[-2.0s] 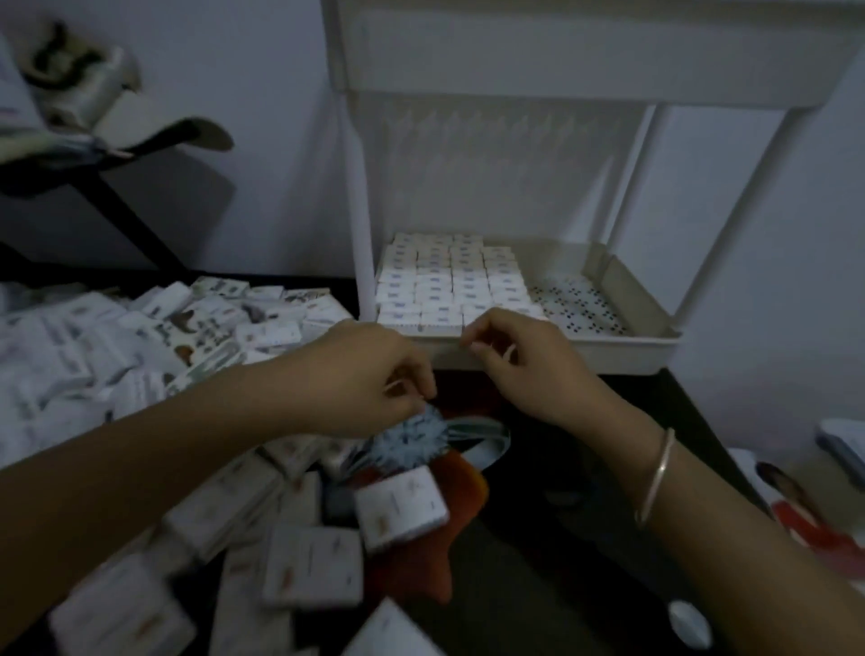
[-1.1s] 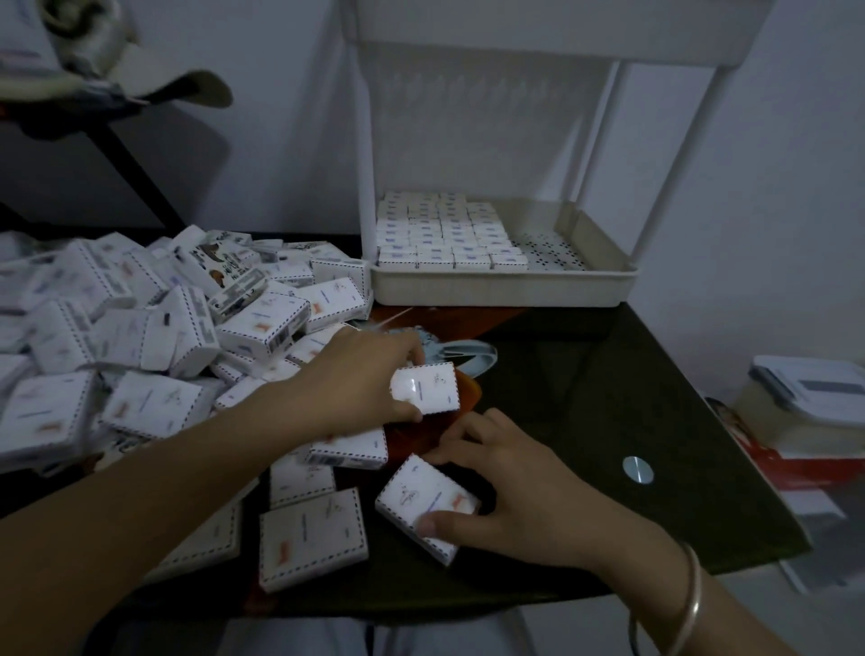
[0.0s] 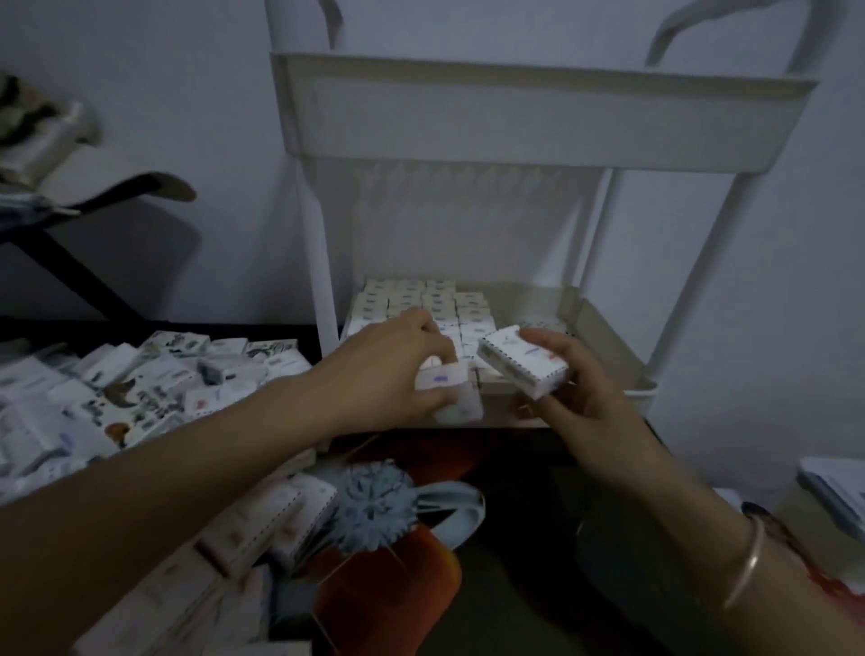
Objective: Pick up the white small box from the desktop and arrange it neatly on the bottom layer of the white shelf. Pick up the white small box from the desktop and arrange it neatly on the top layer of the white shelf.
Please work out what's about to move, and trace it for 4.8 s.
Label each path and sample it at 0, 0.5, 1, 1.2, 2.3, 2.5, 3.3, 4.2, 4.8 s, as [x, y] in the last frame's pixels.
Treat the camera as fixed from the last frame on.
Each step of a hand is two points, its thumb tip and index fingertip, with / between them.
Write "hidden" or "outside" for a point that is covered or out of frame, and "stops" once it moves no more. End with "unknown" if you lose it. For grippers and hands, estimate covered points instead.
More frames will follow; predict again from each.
white tiered plastic shelf: [495, 345] [495, 345] [495, 345] [495, 345] [495, 345] [495, 345] [531, 402] [583, 523] [579, 502]
small white box: [449, 390] [443, 282] [474, 249] [474, 258] [478, 293] [477, 287] hidden hidden hidden
small white box: [522, 361] [500, 268] [475, 291] [469, 301] hidden hidden hidden hidden hidden
left hand: [458, 392]/[457, 369] [440, 273]/[436, 257] [472, 226]/[478, 212] [476, 237]/[481, 225] [462, 291]/[478, 274] [450, 296]/[474, 293] [297, 530]/[349, 525] [247, 629]/outside outside
right hand: [524, 393]/[513, 333] [494, 261]/[507, 245] [476, 287]/[471, 280] [472, 296]/[476, 288] [483, 312]/[480, 283] [508, 313]/[507, 291] [499, 433]/[545, 444] [567, 619]/[618, 618] outside/[272, 651]

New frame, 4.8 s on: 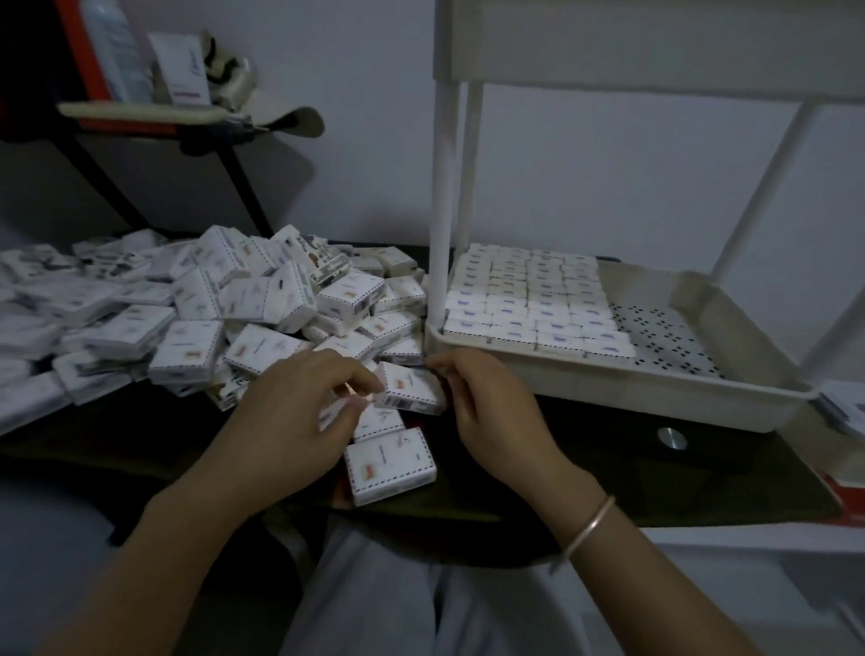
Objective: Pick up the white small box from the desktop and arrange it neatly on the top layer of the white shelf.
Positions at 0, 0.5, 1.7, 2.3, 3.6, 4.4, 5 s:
small white box: [389, 465] [396, 464] [571, 321] [633, 290] [654, 341] stops
small white box: [409, 387] [420, 385] [654, 350] [656, 366] [661, 356] stops
small white box: hidden hidden hidden hidden [387, 409] [304, 388] [427, 341]
small white box: hidden hidden hidden hidden [404, 341] [407, 391] [530, 348]
left hand: [367, 396]/[384, 391] [391, 501]/[393, 442] [577, 284]/[584, 312] [635, 293]/[618, 268] [370, 378]/[391, 374] [318, 409]/[275, 371] [420, 344]/[429, 314]
right hand: [447, 376]/[425, 359] [395, 397]/[405, 345] [660, 349]/[658, 328] [691, 338]/[658, 338] [457, 372]/[431, 352] [397, 411]/[415, 370] [512, 367]/[536, 280]

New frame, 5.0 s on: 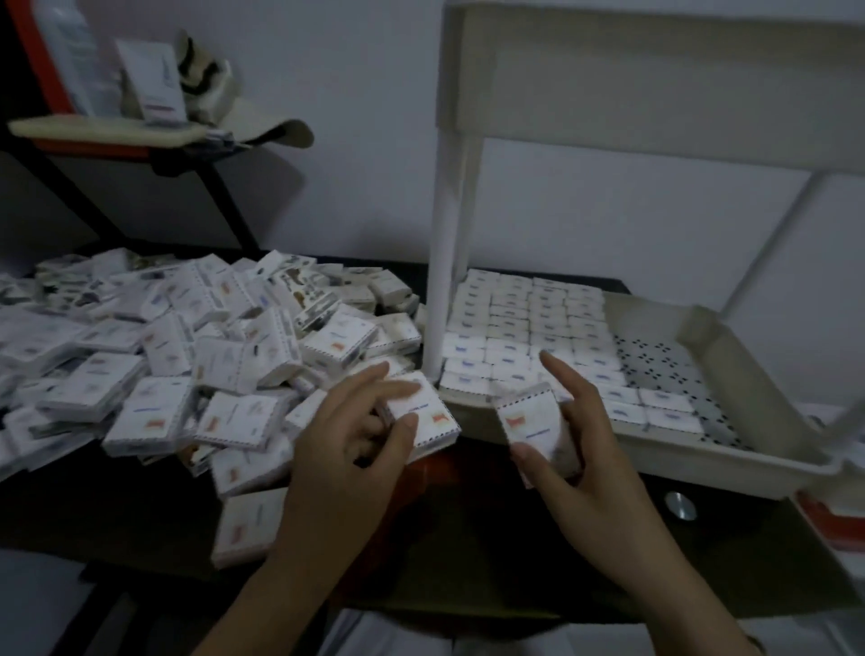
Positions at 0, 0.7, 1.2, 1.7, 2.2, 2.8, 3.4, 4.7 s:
small white box: [422, 414] [599, 370] [591, 363] [625, 310] [659, 339] hidden hidden hidden
small white box: [537, 430] [726, 337] [660, 370] [647, 381] stops
small white box: [253, 525] [253, 525] [253, 525] [253, 525] [253, 525] [253, 525] [269, 523] [463, 437]
small white box: [324, 411] [324, 411] [324, 411] [324, 411] [324, 411] [324, 411] [318, 422] [599, 409]
left hand: [414, 415]/[424, 386] [609, 371]/[594, 351] [587, 350]/[596, 323] [624, 301]/[623, 273] [662, 340]/[675, 312] [549, 382]/[576, 376] [242, 510]/[255, 486] [465, 473]/[463, 419]
right hand: [514, 445]/[544, 352] [695, 333]/[718, 319] [662, 360]/[663, 339] [660, 369]/[650, 374] [671, 379]/[663, 349] [596, 356]/[596, 307] [348, 456]/[325, 394] [605, 402]/[614, 343]

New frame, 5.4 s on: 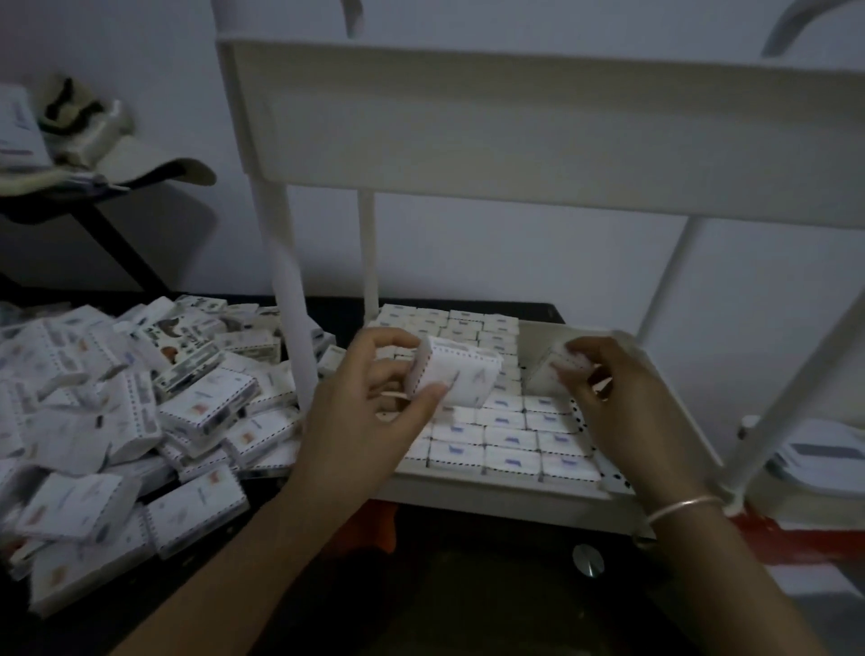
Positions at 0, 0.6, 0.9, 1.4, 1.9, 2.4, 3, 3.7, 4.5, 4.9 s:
small white box: [456, 372] [547, 337] [542, 379] hidden hidden hidden hidden hidden hidden hidden
small white box: [557, 372] [545, 392] [545, 392] hidden hidden hidden hidden hidden hidden hidden
small white box: [132, 413] [132, 413] [132, 413] [132, 413] [132, 413] [144, 415] [143, 436] [391, 421] [492, 317] [550, 337]
small white box: [207, 402] [207, 402] [207, 402] [207, 402] [207, 402] [211, 418] [310, 486] [564, 332] [539, 365] hidden
left hand: [447, 388]/[425, 342] [545, 336]/[551, 308] [542, 365]/[549, 357] [410, 437]/[435, 438] [28, 473]/[71, 407] [169, 448]/[138, 349] [179, 471]/[145, 396] [392, 427]/[404, 363] [493, 312]/[488, 278] [545, 332]/[548, 311]
right hand: [564, 367]/[566, 346] [584, 387]/[603, 334] [574, 388]/[577, 346] [474, 406]/[453, 378] [256, 462]/[196, 353] [231, 441]/[217, 398] [255, 513]/[293, 471] [578, 325]/[574, 282] [570, 364]/[556, 336] [564, 379]/[577, 334]

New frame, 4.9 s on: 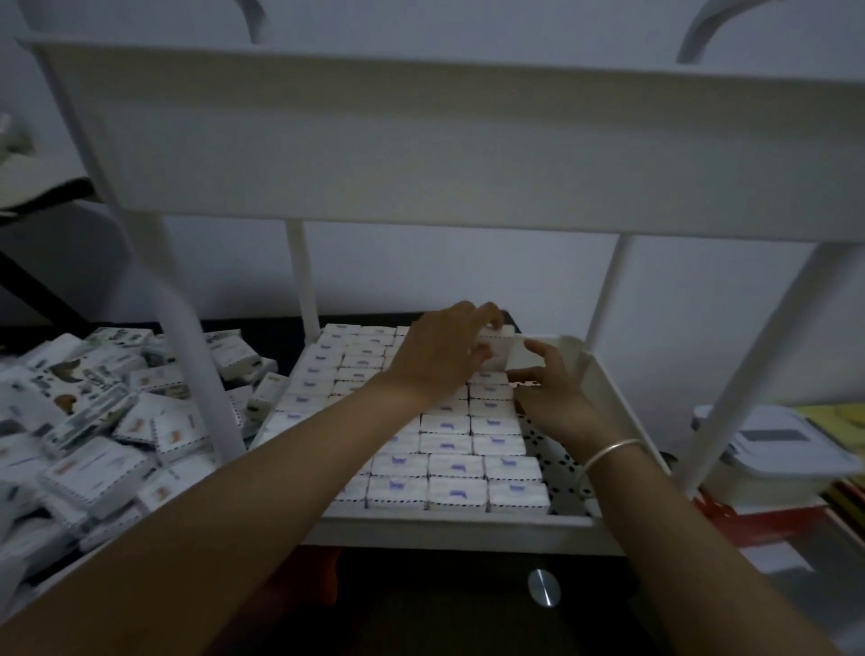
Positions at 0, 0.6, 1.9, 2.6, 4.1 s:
small white box: outside outside outside outside [423, 382]
small white box: hidden hidden [79, 475] [185, 475] [492, 346]
left hand: [492, 345]/[494, 323] [427, 371]/[459, 360] outside [57, 529]/[27, 486] [419, 392]/[416, 369]
right hand: [516, 392]/[527, 343] [492, 371]/[477, 329] [74, 516]/[65, 429] [190, 524]/[172, 448] [495, 348]/[497, 328]

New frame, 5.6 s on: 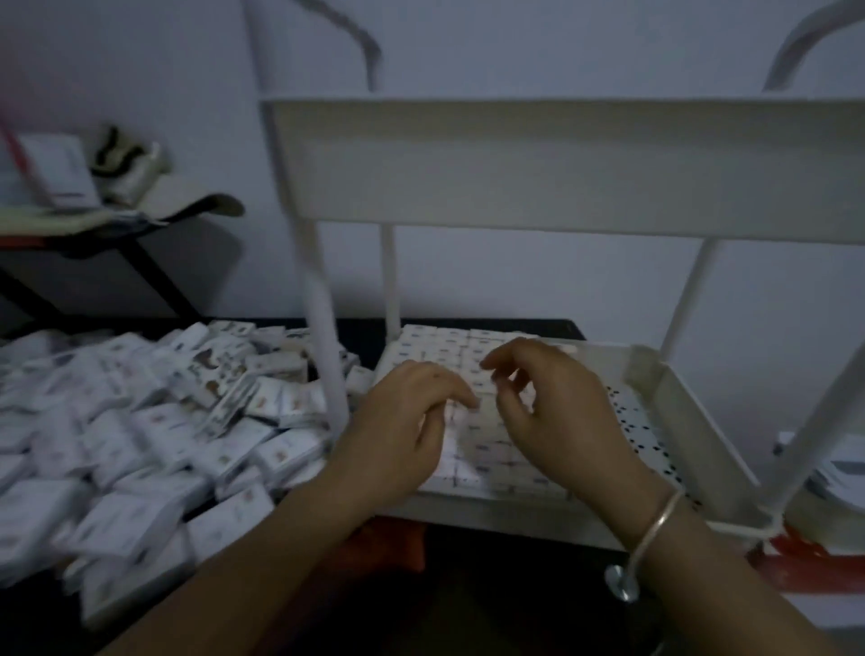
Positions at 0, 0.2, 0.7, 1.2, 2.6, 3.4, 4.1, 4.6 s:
small white box: [124, 525] [124, 525] [124, 525] [127, 526] [463, 392] [559, 314] [562, 331] [565, 347]
small white box: hidden hidden [275, 456] [256, 448] [612, 353] [594, 377] [593, 376] [615, 380]
left hand: [432, 401]/[472, 401] [310, 465]/[345, 458] [63, 530]/[99, 455] [108, 561]/[147, 496] [466, 388]/[473, 340] [553, 312]/[570, 289] [554, 328]/[573, 304] [540, 355]/[554, 349]
right hand: [499, 384]/[482, 366] [362, 460]/[343, 449] [308, 505]/[291, 451] [254, 461]/[255, 421] [623, 347]/[635, 326] [577, 340]/[572, 356] [600, 338]/[577, 343] [620, 380]/[620, 340]

